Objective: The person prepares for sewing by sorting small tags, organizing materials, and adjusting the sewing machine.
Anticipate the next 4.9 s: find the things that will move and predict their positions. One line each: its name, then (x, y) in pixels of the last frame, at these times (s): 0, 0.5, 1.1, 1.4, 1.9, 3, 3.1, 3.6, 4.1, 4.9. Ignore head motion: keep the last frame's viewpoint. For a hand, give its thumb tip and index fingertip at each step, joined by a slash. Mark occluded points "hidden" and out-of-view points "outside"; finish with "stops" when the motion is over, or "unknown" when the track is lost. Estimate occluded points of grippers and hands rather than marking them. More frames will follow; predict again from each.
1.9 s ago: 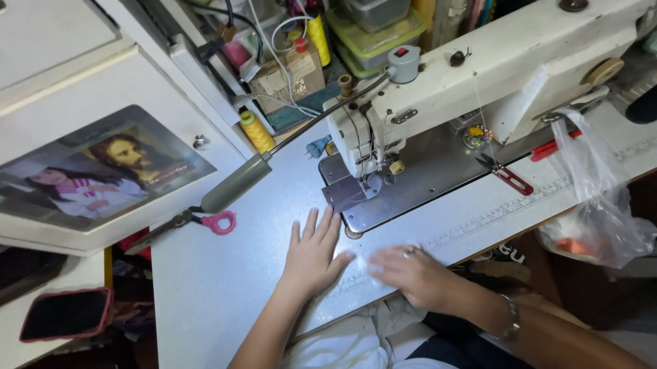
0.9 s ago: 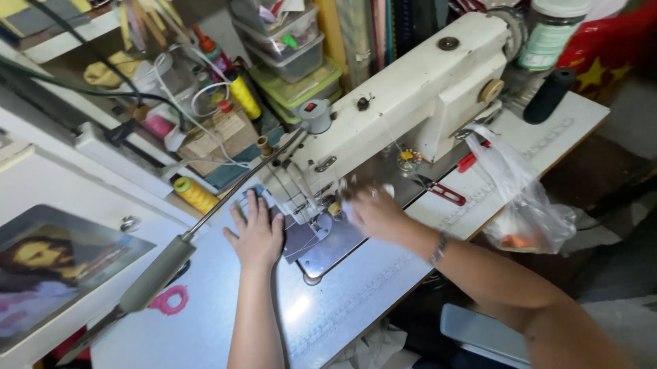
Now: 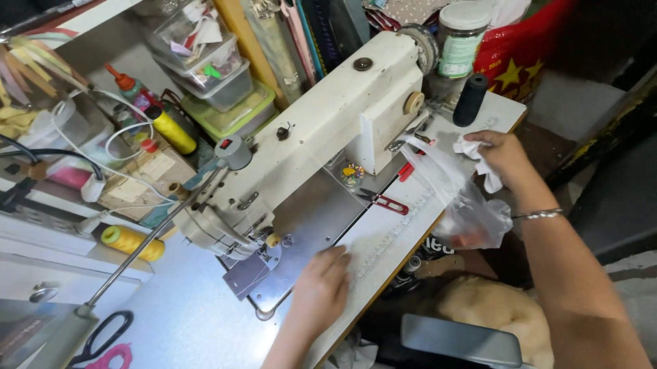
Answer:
small white wiping cloth: (476, 156) (445, 199) (383, 185) (426, 145) hidden (424, 141) (432, 136) (503, 203) (472, 265) hidden
translucent plastic bag of scraps: (464, 205) (461, 229) (450, 263) (450, 263) (450, 263) (450, 263) (450, 263) (450, 263) (450, 263) (463, 260)
red thread snips: (385, 202) hidden hidden hidden hidden (406, 188) (405, 189) (411, 187) (408, 182) (411, 195)
left hand: (345, 274)/(348, 257) (421, 195)/(418, 175) (410, 222)/(402, 202) (412, 214)/(398, 194) (412, 199)/(398, 175) (410, 188)/(399, 167) (410, 190)/(398, 169) (427, 195)/(405, 166) (420, 192)/(401, 164) (358, 200)/(343, 195)
right hand: (479, 151)/(465, 140) (446, 195)/(431, 195) (399, 180)/(377, 188) (434, 142)/(416, 138) (431, 137)/(424, 132) (431, 138)/(423, 135) (440, 145)/(428, 139) (506, 196)/(502, 188) (471, 267)/(469, 259) (438, 255)/(437, 252)

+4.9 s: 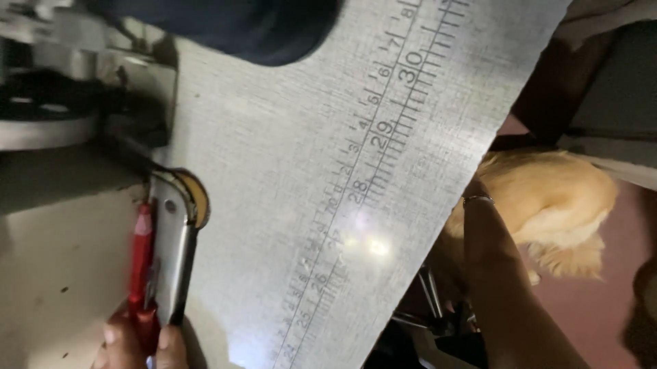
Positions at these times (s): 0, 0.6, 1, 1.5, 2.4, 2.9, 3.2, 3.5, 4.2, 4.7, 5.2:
small white wiping cloth: hidden hidden hidden outside outside (445, 338) outside outside hidden hidden hidden
translucent plastic bag of scraps: (461, 169) (478, 172) (429, 233) outside outside (411, 346) outside outside outside outside outside
left hand: (169, 325)/(141, 316) outside outside outside outside outside outside outside outside outside outside
right hand: (418, 186)/(417, 173) (426, 222)/(417, 204) (444, 246)/(434, 232) outside outside (392, 323)/(407, 343) outside outside outside outside outside

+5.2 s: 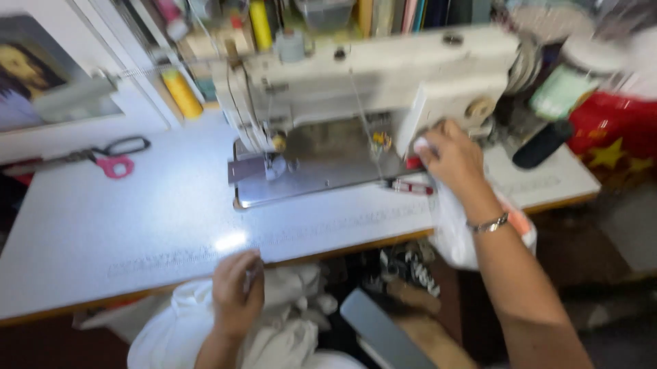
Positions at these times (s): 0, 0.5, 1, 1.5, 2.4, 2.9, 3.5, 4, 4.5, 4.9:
translucent plastic bag of scraps: (477, 225) (454, 221) (467, 212) (467, 216) (421, 184) stops
bundle of white fabric: (231, 328) (231, 328) (231, 328) (222, 316) (182, 364) outside (79, 219) (97, 196) (108, 196) (97, 206)
left hand: (257, 269)/(255, 255) (239, 281)/(241, 271) (242, 285)/(244, 275) (229, 292)/(224, 286) outside/(42, 361) outside (43, 261)/(20, 227) (165, 237)/(147, 207) (202, 236)/(203, 215) (175, 225)/(184, 219)
right hand: (420, 148)/(422, 141) (428, 141)/(448, 139) (423, 128)/(438, 132) (430, 126)/(427, 122) (322, 309)/(301, 283) (183, 365)/(146, 353) (142, 246)/(151, 235) (285, 189)/(273, 162) (378, 104)/(379, 84) (225, 194)/(217, 183)

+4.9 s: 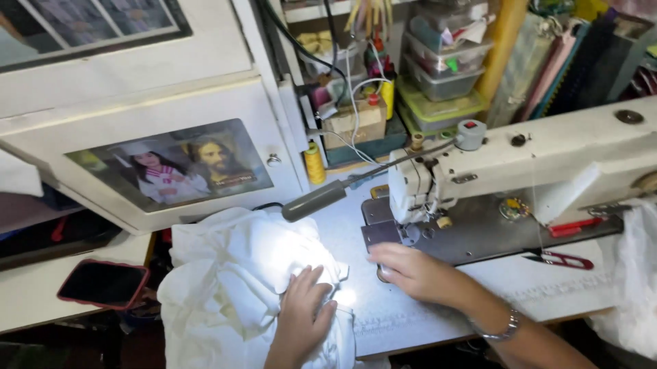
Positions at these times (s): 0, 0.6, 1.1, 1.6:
blue-gray power plug: (356, 181) (353, 180) (325, 120) (316, 122)
right hand: (383, 273)/(368, 259) (367, 187)/(362, 172) (342, 133)/(330, 114) (336, 129)/(315, 113)

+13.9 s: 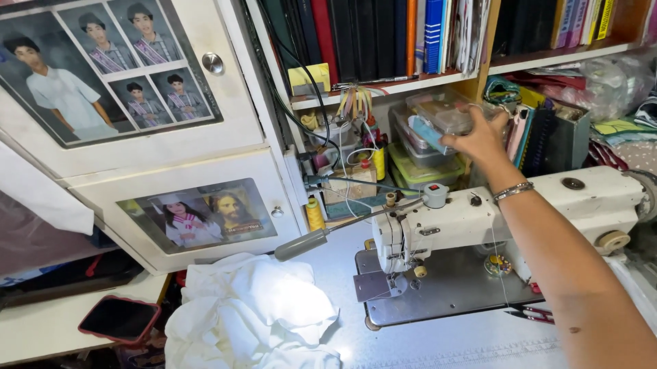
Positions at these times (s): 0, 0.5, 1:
clear plastic box of tags: (443, 121) (479, 145) (476, 334)
right hand: (440, 142)/(463, 112) (524, 173)/(514, 129) (553, 322)/(492, 281)

